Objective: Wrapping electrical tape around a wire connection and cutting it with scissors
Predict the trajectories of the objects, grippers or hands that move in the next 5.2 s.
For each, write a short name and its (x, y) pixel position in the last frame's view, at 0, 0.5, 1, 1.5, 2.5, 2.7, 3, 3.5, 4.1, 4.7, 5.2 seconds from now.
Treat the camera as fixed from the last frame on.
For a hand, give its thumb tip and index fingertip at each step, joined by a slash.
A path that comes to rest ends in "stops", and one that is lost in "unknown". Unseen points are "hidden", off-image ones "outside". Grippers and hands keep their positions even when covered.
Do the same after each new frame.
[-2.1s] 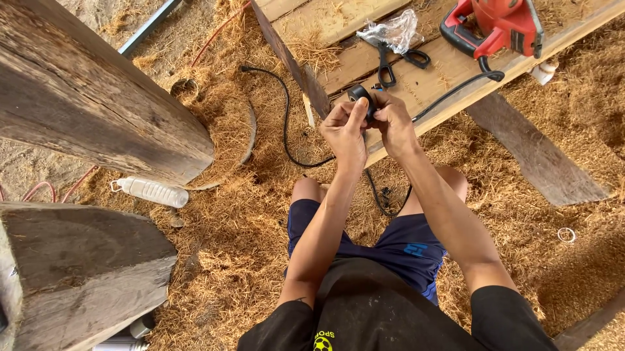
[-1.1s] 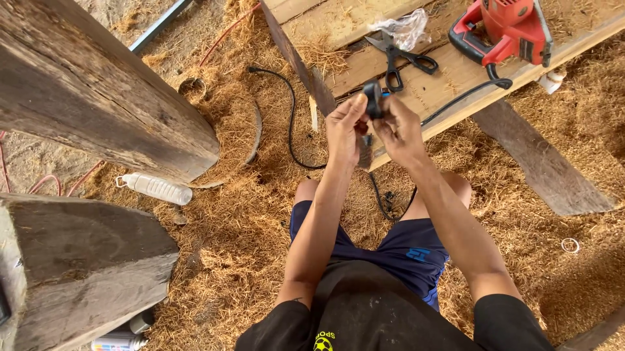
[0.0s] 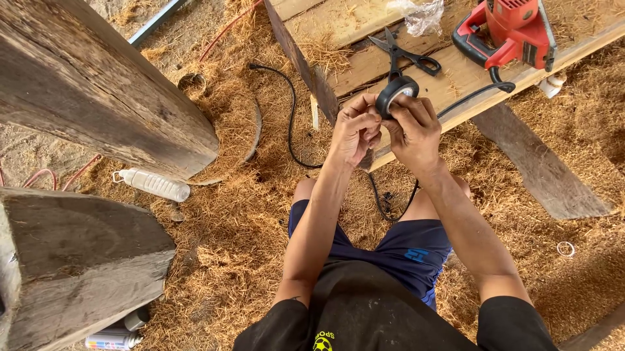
black electrical tape roll: (396, 96) (395, 97) (394, 97) (388, 99) (342, 97) (351, 70) (357, 58) (353, 67) (353, 68) (365, 70) (365, 71)
black-handled scissors: (399, 56) (399, 56) (399, 56) (399, 56) (400, 57) (403, 58) (417, 50) (389, 82) (405, 76) (392, 99) (391, 100)
left hand: (379, 116)/(382, 99) (378, 116)/(379, 101) (377, 115)/(379, 103) (376, 115)/(378, 104) (342, 108)/(348, 107) (359, 86)/(356, 75) (364, 70)/(360, 66) (359, 76)/(361, 68) (354, 77)/(355, 64) (365, 84)/(365, 73) (366, 84)/(363, 73)
right hand: (379, 117)/(387, 112) (379, 120)/(388, 116) (378, 120)/(388, 116) (384, 117)/(386, 117) (393, 82)/(412, 63) (403, 74)/(402, 78) (401, 83)/(405, 69) (379, 98)/(380, 86) (412, 79)/(403, 59) (409, 103)/(389, 84) (404, 104)/(389, 85)

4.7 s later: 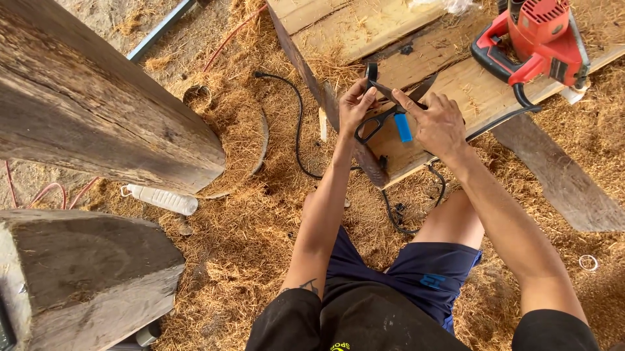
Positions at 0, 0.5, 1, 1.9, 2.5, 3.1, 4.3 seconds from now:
black electrical tape roll: (371, 75) (370, 76) (371, 75) (365, 75) (363, 75) (367, 80) (369, 89)
left hand: (371, 89)/(371, 78) (372, 89)/(369, 78) (374, 86)/(368, 77) (370, 87)/(368, 80) (365, 84)/(369, 81) (376, 91)/(373, 82) (380, 93)/(371, 97)
right hand: (417, 109)/(396, 91) (411, 111)/(396, 91) (409, 115)/(393, 91) (412, 116)/(391, 91) (415, 118)/(390, 92) (410, 117)/(389, 93) (409, 119)/(390, 94)

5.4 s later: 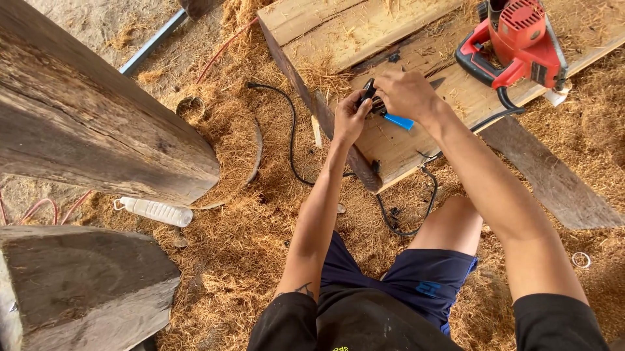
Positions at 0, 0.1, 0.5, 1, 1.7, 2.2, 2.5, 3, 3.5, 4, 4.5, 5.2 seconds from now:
black electrical tape roll: (365, 93) (364, 93) (367, 97) (370, 100) (376, 89) (374, 93) (375, 92) (375, 94) (385, 110) (393, 112) (416, 117) (476, 209)
left hand: (370, 102)/(372, 97) (370, 101)/(372, 96) (370, 101)/(372, 95) (371, 105)/(379, 100) (372, 101)/(377, 90) (370, 98)/(376, 91) (371, 96)/(377, 96) (367, 96)/(375, 100) (379, 120)/(387, 118) (388, 127)/(392, 117) (416, 144)/(413, 122) (430, 165)/(427, 161)
right hand: (379, 93)/(378, 87) (382, 91)/(382, 88) (382, 86)/(385, 86) (383, 100)/(384, 92) (390, 86)/(387, 83) (381, 85)/(383, 82) (383, 82)/(384, 81) (387, 84)/(386, 80) (386, 91)/(394, 96) (404, 92)/(398, 97) (441, 88)/(437, 94) (488, 181)/(480, 186)

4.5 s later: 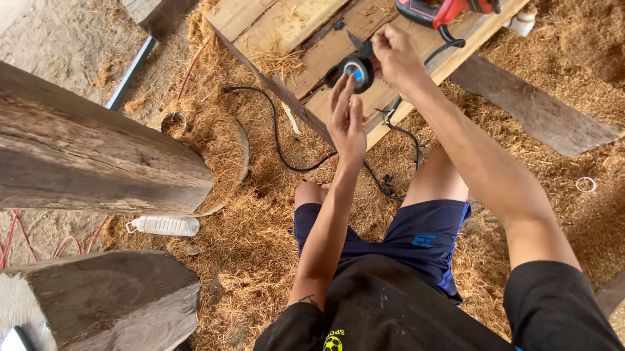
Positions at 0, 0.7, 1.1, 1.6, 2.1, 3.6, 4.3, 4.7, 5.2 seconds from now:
black electrical tape roll: (356, 73) (441, 150) (425, 139) (420, 143) (426, 142) (435, 147) (443, 153) (439, 159) (443, 159)
black power cord: (388, 119) (400, 121) (398, 117) (390, 117) (400, 115) (406, 121) (406, 127) (407, 134) (415, 142)
left hand: (360, 98)/(352, 78) (397, 122)/(394, 118) (391, 115)/(394, 117) (386, 108)/(386, 114) (398, 126)/(399, 110) (399, 132)/(394, 112) (395, 135)/(394, 122) (397, 143)/(396, 126) (405, 151)/(409, 135)
right hand: (375, 39)/(372, 47) (446, 120)/(440, 127) (429, 111)/(424, 122) (434, 99)/(416, 117) (417, 128)/(413, 113) (436, 138)/(445, 82) (435, 157)/(425, 134) (425, 159)/(422, 140) (426, 148)/(423, 143)

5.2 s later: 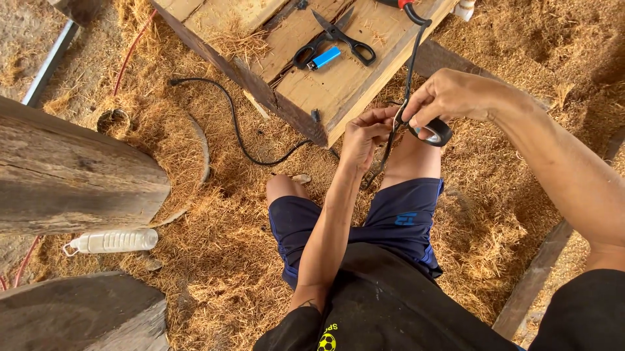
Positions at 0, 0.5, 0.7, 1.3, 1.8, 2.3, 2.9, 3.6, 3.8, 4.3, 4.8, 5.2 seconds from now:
black electrical tape roll: (432, 131) (427, 133) (426, 133) (422, 132) (412, 135) (376, 121) (354, 105) (366, 101) (370, 98) (382, 96) (384, 106) (396, 113)
black power cord: (399, 118) (398, 122) (397, 122) (393, 125) (389, 120) (405, 66) (374, 128) (384, 113) stops
left hand: (390, 129)/(391, 113) (392, 131)/(391, 118) (392, 132)/(391, 123) (391, 133)/(390, 125) (382, 128)/(385, 124) (389, 129)/(385, 125) (369, 123)/(372, 126) (373, 122)/(374, 120) (373, 121)/(373, 118) (376, 116)/(379, 118) (380, 125)/(376, 125) (378, 123)/(375, 112)
right hand: (415, 121)/(408, 118) (409, 121)/(403, 120) (408, 121)/(402, 121) (403, 125)/(399, 126) (399, 128)/(394, 108) (363, 118)/(355, 99) (357, 70)/(353, 66) (389, 113)/(389, 104) (389, 114)/(390, 103) (390, 114)/(393, 101) (387, 123)/(380, 97) (380, 121)/(383, 108)

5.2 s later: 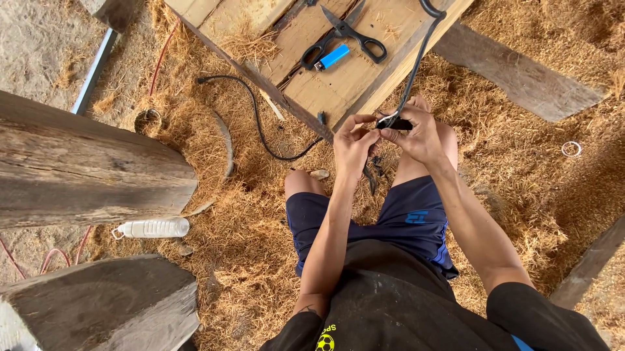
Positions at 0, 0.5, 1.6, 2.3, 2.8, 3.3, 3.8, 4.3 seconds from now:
black electrical tape roll: (396, 123) (400, 124) (375, 117) (374, 115) (376, 118) (375, 122) (353, 96) (362, 93)
black power cord: (386, 122) (390, 123) (368, 113) (365, 110) (367, 111) (358, 106) (346, 89) (343, 87)
left hand: (376, 133)/(373, 122) (380, 128)/(381, 125) (360, 121)/(359, 119) (361, 115)/(360, 116) (365, 121)/(360, 119) (354, 108)/(355, 110) (345, 88)/(346, 90) (342, 88)/(344, 89)
right hand: (379, 131)/(384, 117) (389, 134)/(393, 122) (369, 129)/(360, 115) (366, 117)/(369, 102) (373, 125)/(371, 118) (354, 106)/(358, 114) (352, 96)/(352, 98) (362, 94)/(359, 88)

